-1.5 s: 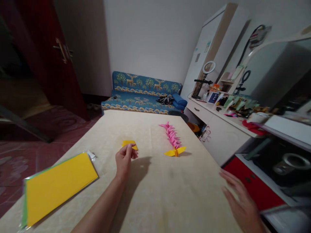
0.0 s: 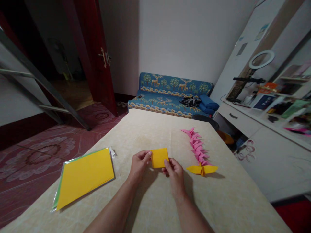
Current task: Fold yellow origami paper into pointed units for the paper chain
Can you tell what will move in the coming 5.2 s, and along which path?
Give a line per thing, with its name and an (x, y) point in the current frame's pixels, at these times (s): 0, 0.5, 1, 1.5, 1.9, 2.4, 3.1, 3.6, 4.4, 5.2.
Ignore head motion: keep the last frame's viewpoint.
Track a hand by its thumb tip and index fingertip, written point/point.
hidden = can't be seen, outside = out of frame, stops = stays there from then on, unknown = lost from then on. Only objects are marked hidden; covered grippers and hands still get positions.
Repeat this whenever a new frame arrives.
small folded yellow paper sheet: (160, 158) (163, 160) (164, 157) (166, 153) (167, 153) (167, 153) (164, 155) (162, 155) (162, 162) (164, 154)
left hand: (153, 152)/(154, 154) (156, 156)/(156, 161) (161, 162)/(159, 170) (160, 160)/(161, 164) (157, 157)/(157, 155) (160, 161)/(160, 159) (158, 159)/(157, 161) (158, 158)/(159, 158) (155, 156)/(155, 161) (160, 161)/(159, 167)

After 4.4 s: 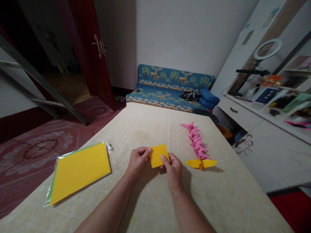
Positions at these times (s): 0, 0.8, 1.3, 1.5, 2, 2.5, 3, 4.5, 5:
small folded yellow paper sheet: (159, 156) (162, 148) (161, 148) (161, 149) (164, 151) (160, 150) (159, 152) (158, 157) (159, 159)
left hand: (153, 150)/(153, 155) (158, 155)/(157, 161) (158, 155)/(154, 163) (158, 156)/(153, 164) (152, 149)/(152, 150) (154, 153)/(154, 140) (154, 152)/(154, 141) (154, 152)/(154, 149) (157, 155)/(156, 151)
right hand: (163, 155)/(162, 158) (162, 154)/(162, 157) (170, 153)/(168, 160) (170, 153)/(169, 161) (173, 153)/(175, 163) (168, 153)/(168, 163) (169, 154)/(169, 163) (167, 154)/(168, 151) (169, 153)/(168, 151)

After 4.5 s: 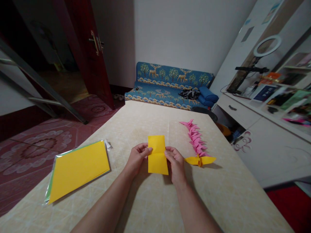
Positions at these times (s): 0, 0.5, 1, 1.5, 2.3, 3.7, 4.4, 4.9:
small folded yellow paper sheet: (157, 155) (158, 156) (162, 159) (162, 157) (166, 148) (162, 155) (163, 163) (162, 195)
left hand: (154, 149)/(153, 147) (156, 153)/(155, 149) (151, 147)/(154, 151) (153, 150)/(156, 150) (147, 144)/(153, 141) (158, 162)/(162, 158) (160, 178)/(164, 171) (150, 232)/(162, 213)
right hand: (166, 151)/(167, 149) (168, 150)/(168, 148) (169, 151)/(169, 150) (168, 151)/(167, 150) (165, 151)/(167, 148) (175, 157)/(169, 150) (174, 169)/(167, 171) (180, 217)/(172, 216)

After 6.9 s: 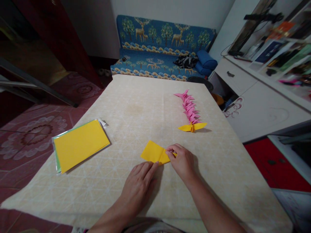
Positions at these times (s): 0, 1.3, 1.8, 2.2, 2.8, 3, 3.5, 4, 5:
small folded yellow paper sheet: (156, 154) (157, 152) (158, 153) (158, 154) (159, 154) (159, 153) (158, 154) (158, 153) (169, 157)
left hand: (154, 179)/(160, 165) (161, 168)/(168, 163) (158, 168)/(167, 163) (159, 174)/(168, 167) (159, 174)/(163, 164) (160, 178)/(163, 166) (155, 167)/(163, 161) (156, 163)/(164, 159) (164, 161)/(163, 166)
right hand: (170, 152)/(168, 152) (170, 152)/(170, 152) (184, 155)/(183, 156) (150, 183)/(158, 153) (164, 177)/(178, 150) (164, 179)/(170, 154) (179, 174)/(189, 151) (180, 171)/(187, 151) (174, 151)/(176, 147)

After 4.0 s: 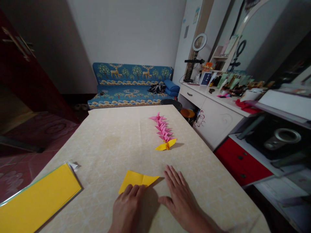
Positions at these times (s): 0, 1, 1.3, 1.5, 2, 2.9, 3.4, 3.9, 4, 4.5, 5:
small folded yellow paper sheet: (137, 182) (144, 183) (140, 178) (141, 179) (139, 183) (142, 191) (142, 184) (140, 184) (141, 184) (138, 180) (138, 179)
left hand: (136, 195)/(144, 187) (141, 190)/(142, 196) (132, 180)/(135, 188) (134, 180)/(135, 190) (134, 182)/(133, 191) (136, 208)/(141, 194) (137, 201)/(141, 191) (136, 196)/(140, 191) (136, 197)/(140, 192) (127, 202)/(138, 191) (128, 206)/(138, 195)
right hand: (162, 196)/(164, 170) (146, 175)/(147, 170) (148, 180)/(148, 167) (152, 181)/(149, 171) (149, 192)/(137, 182) (124, 185)/(126, 162) (157, 222)/(149, 192) (156, 197)/(145, 190) (155, 195)/(144, 195) (147, 180)/(148, 183) (148, 176)/(146, 179)

